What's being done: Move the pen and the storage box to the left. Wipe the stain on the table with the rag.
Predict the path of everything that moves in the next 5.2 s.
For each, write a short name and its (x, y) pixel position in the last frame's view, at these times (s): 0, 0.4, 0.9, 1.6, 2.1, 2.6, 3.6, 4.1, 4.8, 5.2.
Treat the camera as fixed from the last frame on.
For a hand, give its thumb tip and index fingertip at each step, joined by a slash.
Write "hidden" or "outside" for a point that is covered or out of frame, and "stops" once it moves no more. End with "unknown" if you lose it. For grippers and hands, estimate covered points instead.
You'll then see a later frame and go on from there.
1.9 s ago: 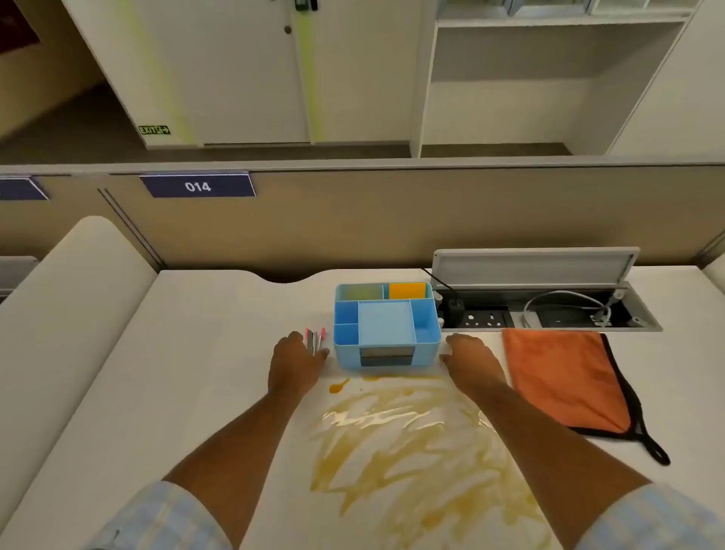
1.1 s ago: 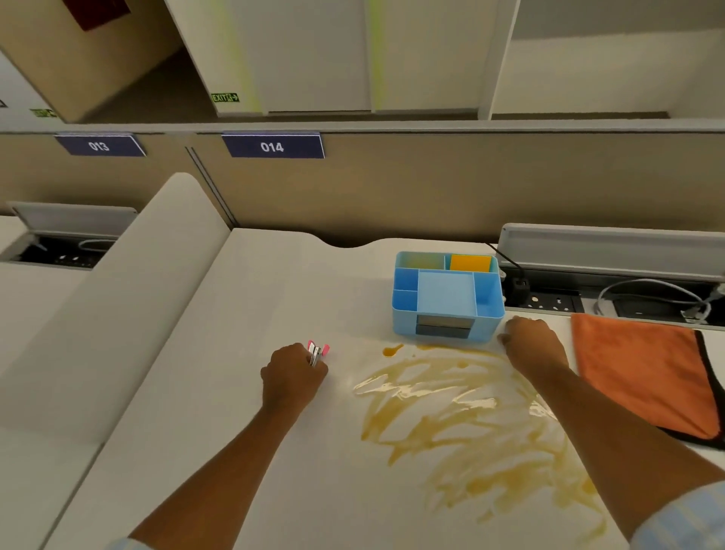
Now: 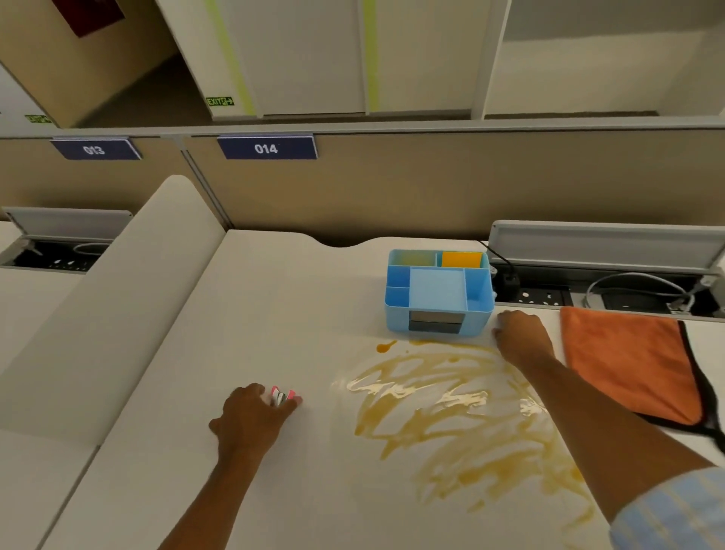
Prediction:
blue storage box: (438, 293) (438, 293) (466, 284) (359, 284) (294, 307) (289, 308) stops
orange rag with black trim: (634, 367) (634, 367) (634, 367) (634, 367) (634, 367) (634, 367) (634, 367) (675, 367) (668, 407) (708, 423)
left hand: (295, 395)/(269, 405) (383, 297)/(379, 299) (411, 291)/(417, 293) (314, 281)/(318, 292) (249, 307)/(259, 313) (240, 312)/(251, 313) (281, 311)/(253, 294) (513, 361)/(520, 361) (612, 423)/(600, 417) (570, 385)/(540, 379)
right hand: (500, 326)/(502, 324) (523, 285)/(512, 297) (516, 297)/(502, 294) (412, 295)/(405, 292) (343, 314)/(343, 308) (331, 314)/(339, 306) (471, 334)/(486, 321) (627, 413)/(625, 409) (603, 458)/(629, 385) (681, 456)/(644, 402)

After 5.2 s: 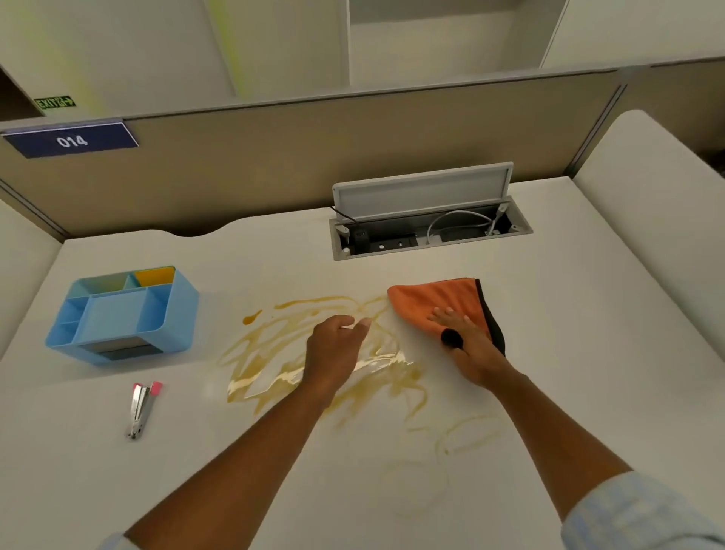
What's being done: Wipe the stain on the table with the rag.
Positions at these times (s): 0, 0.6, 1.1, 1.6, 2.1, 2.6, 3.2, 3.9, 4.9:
orange rag with black trim: (450, 315) (411, 410) (463, 411) (453, 445) (403, 485) (394, 511) (465, 526) (379, 483) (395, 339)
left hand: (367, 318)/(354, 321) (260, 485)/(222, 405) (233, 532)/(203, 428) (226, 539)/(204, 432) (220, 545)/(199, 439) (218, 547)/(201, 438) (227, 548)/(207, 438) (220, 547)/(201, 437) (226, 541)/(203, 432)
right hand: (456, 348)/(435, 318) (405, 446)/(394, 398) (441, 417)/(448, 377) (461, 458)/(452, 414) (388, 484)/(404, 433) (417, 526)/(404, 472) (425, 508)/(462, 465) (393, 503)/(394, 447) (372, 357)/(382, 315)

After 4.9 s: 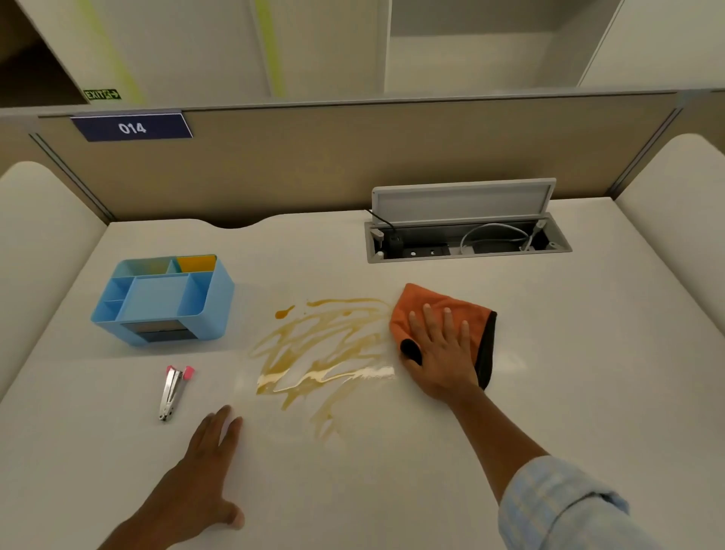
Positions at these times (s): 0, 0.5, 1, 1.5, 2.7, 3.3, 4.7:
orange rag with black trim: (444, 331) (461, 347) (390, 327) (427, 332) (338, 389) (434, 363) (452, 369)
left hand: (253, 515)/(236, 408) (256, 511)/(244, 404) (251, 511)/(236, 405) (249, 510)/(236, 405) (246, 508)/(230, 408) (251, 510)/(234, 407) (241, 503)/(226, 398)
right hand: (404, 353)/(416, 313) (432, 369)/(439, 330) (354, 352)/(359, 314) (392, 347)/(405, 312) (283, 419)/(307, 371) (403, 381)/(410, 344) (415, 381)/(434, 342)

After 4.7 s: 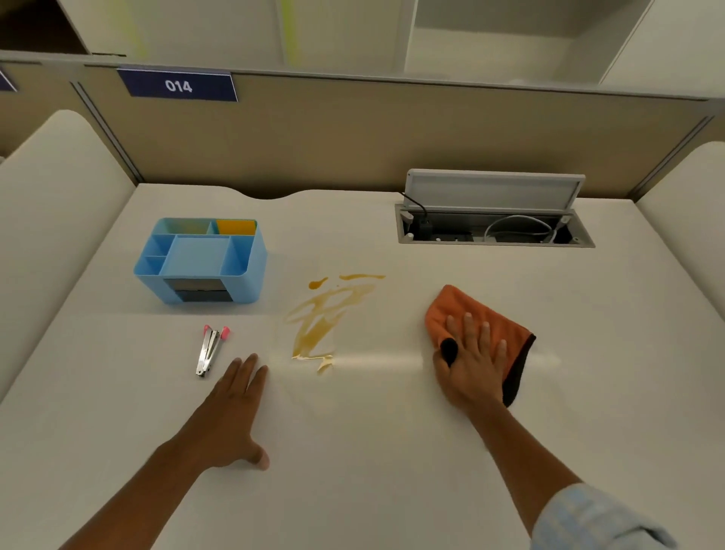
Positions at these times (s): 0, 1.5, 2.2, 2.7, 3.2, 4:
orange rag with black trim: (479, 339) (389, 307) (323, 281) (362, 290) (299, 314) (311, 307)
left hand: (276, 456)/(258, 357) (275, 435)/(254, 347) (268, 430)/(244, 344) (276, 426)/(250, 343) (268, 431)/(238, 345) (246, 451)/(220, 365)
right hand: (442, 350)/(462, 313) (374, 336)/(368, 302) (302, 309)/(299, 271) (339, 312)/(342, 278) (273, 350)/(264, 309) (280, 333)/(280, 294)

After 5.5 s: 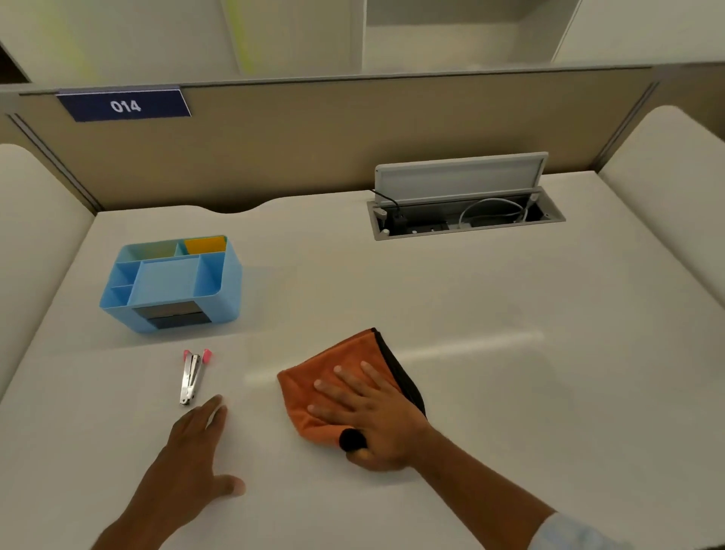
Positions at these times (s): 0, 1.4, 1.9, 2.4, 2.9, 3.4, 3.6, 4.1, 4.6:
orange rag with black trim: (349, 388) (350, 388) (365, 413) (504, 336) (467, 281) (379, 258) (346, 268) (297, 316) (289, 372)
left hand: (250, 478)/(220, 395) (248, 481)/(220, 400) (247, 506)/(220, 420) (272, 485)/(240, 400) (255, 489)/(257, 422) (257, 508)/(247, 432) (261, 469)/(253, 392) (265, 470)/(236, 390) (261, 475)/(225, 390)
right hand: (346, 445)/(316, 402) (304, 431)/(311, 377) (356, 471)/(331, 422) (476, 359)/(476, 319) (431, 291)/(447, 259) (348, 277)/(352, 246) (315, 292)/(316, 259) (266, 351)/(263, 307) (274, 426)/(245, 390)

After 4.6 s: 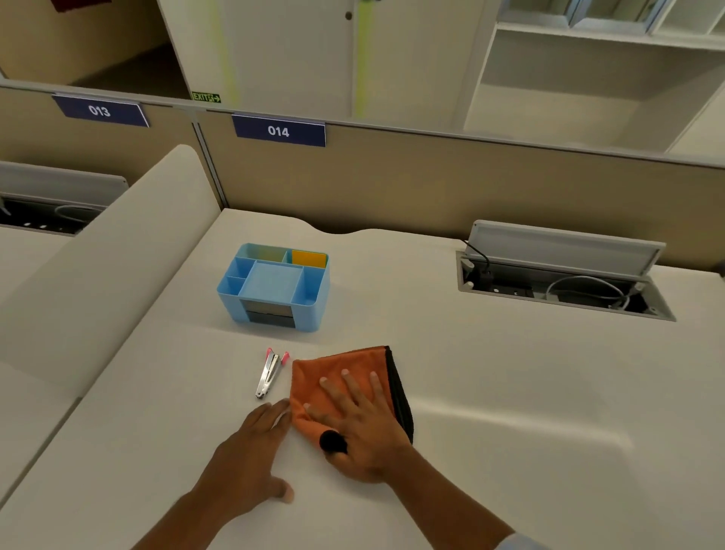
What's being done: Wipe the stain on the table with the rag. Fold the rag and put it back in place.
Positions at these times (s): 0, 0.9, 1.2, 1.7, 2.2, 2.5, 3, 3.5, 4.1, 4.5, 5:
orange rag with black trim: (349, 397) (511, 434) (438, 431) (411, 464) (531, 471) (529, 495) (452, 502) (450, 505) (444, 505) (472, 489) (584, 389)
left hand: (301, 490)/(289, 395) (306, 495)/(298, 404) (307, 494)/(299, 402) (300, 494)/(292, 402) (306, 497)/(294, 402) (305, 499)/(295, 405) (307, 482)/(297, 406) (416, 508)/(402, 472) (391, 534)/(403, 496) (432, 528)/(421, 439) (554, 426)/(527, 348)
right hand: (323, 445)/(307, 401) (466, 439)/(483, 398) (390, 451)/(404, 402) (409, 531)/(378, 478) (499, 504)/(496, 451) (479, 512)/(493, 462) outside/(408, 472) (495, 510)/(518, 517) (493, 500)/(513, 504) (522, 469)/(528, 476) (634, 370)/(646, 373)

